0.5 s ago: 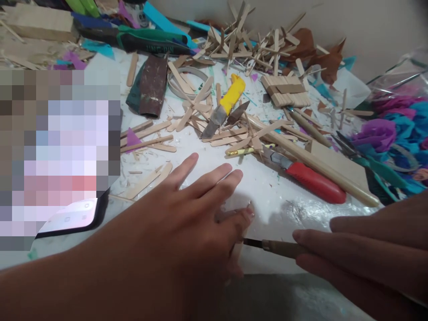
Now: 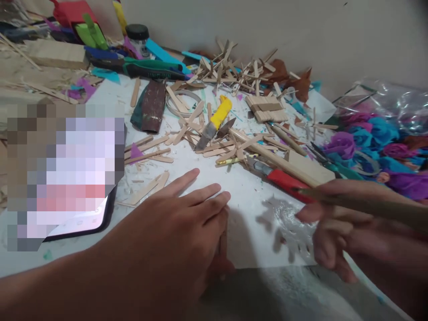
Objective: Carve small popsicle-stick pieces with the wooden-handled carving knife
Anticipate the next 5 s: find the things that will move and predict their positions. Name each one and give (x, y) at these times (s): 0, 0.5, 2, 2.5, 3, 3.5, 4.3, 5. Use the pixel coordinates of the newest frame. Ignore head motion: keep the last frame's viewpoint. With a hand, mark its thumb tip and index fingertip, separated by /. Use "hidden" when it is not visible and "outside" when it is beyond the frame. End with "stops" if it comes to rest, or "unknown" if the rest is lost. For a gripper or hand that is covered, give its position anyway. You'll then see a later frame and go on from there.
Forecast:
wooden-handled carving knife: hidden (318, 228) (283, 226) (291, 200) (284, 203) (277, 185) (282, 192) (279, 187)
small carved popsicle stick: (224, 239) (218, 225) (220, 218) (218, 221) (219, 217) (218, 220) stops
left hand: (238, 255)/(230, 220) (236, 233)/(223, 208) (223, 222)/(224, 206) (232, 231)/(215, 210) (233, 227)/(222, 201) (237, 229)/(219, 208) (237, 228)/(218, 204) (231, 228)/(217, 211)

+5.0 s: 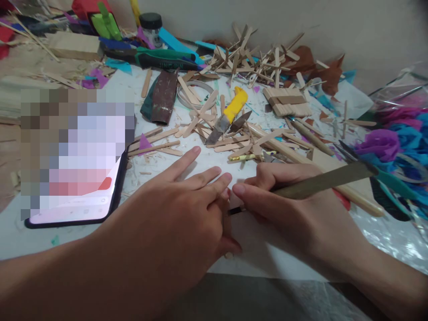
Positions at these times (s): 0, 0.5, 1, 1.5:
wooden-handled carving knife: (306, 188) (311, 196) (316, 202) (320, 191)
right hand: (234, 184)/(265, 219) (235, 191)/(276, 219) (235, 196)/(280, 224) (237, 196)/(263, 202)

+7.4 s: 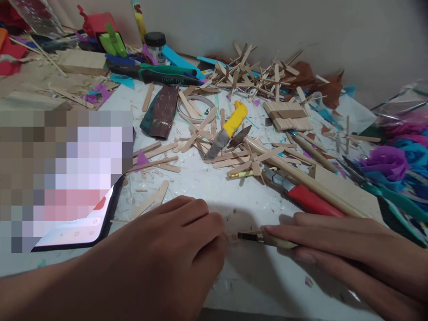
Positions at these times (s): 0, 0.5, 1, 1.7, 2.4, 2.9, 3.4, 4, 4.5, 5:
wooden-handled carving knife: (294, 245) (292, 246) (291, 245) (288, 246) (303, 247) (359, 250) (346, 266) (331, 245) (328, 240) (328, 240)
small carved popsicle stick: (235, 237) (236, 237) (235, 238) (234, 238) (237, 241) (240, 246) (240, 244) (235, 245) stops
left hand: (211, 241)/(207, 270) (213, 237)/(210, 267) (217, 238)/(213, 266) (211, 236)/(215, 265) (219, 244)/(216, 260) (221, 247)/(218, 258) (224, 253)/(218, 256) (224, 252)/(226, 254) (233, 266)/(238, 256) (218, 260)/(215, 276)
right hand: (308, 262)/(279, 228) (302, 261)/(274, 230) (298, 257)/(270, 228) (294, 258)/(265, 230) (290, 255)/(265, 231) (316, 237)/(300, 210) outside/(266, 258) (278, 249)/(278, 254) (285, 245)/(276, 245) (282, 246)/(274, 247)

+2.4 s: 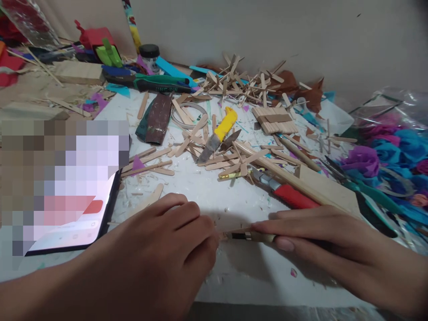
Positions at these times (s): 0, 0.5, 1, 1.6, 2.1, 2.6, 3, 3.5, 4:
wooden-handled carving knife: (288, 240) (329, 237) (317, 251) (308, 235) (305, 230) (303, 229) (290, 217) (284, 210) (289, 214)
left hand: (210, 239)/(209, 256) (212, 242)/(211, 254) (214, 247)/(211, 252) (215, 247)/(219, 250) (224, 261)/(230, 251) (209, 254)/(208, 271) (206, 256)/(206, 276) (211, 253)/(204, 276) (209, 252)/(214, 267)
right hand: (277, 248)/(254, 228) (295, 228)/(282, 205) (279, 305)/(253, 250) (264, 242)/(264, 247) (270, 237)/(263, 239) (266, 238)/(260, 240) (255, 218)/(252, 227) (265, 206)/(256, 223) (266, 218)/(257, 222)

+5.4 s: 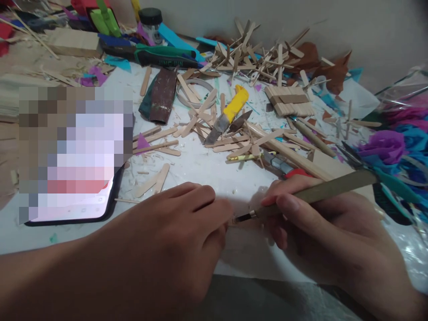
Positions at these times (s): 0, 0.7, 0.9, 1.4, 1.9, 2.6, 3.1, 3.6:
wooden-handled carving knife: (306, 197) (295, 191) (307, 194) (320, 210) (316, 221) (304, 222) (298, 219) hidden
left hand: (223, 231)/(217, 245) (212, 234)/(216, 242) (217, 231)/(218, 241) (219, 233)/(219, 241) (220, 220)/(223, 226) (218, 222)/(217, 237) (218, 221)/(219, 233) (224, 229)/(220, 238)
right hand: (275, 197)/(268, 206) (260, 186)/(261, 212) (272, 191)/(265, 205) (270, 208)/(276, 214) (299, 219)/(284, 210) (281, 221)/(271, 216) (285, 215)/(274, 216) unknown

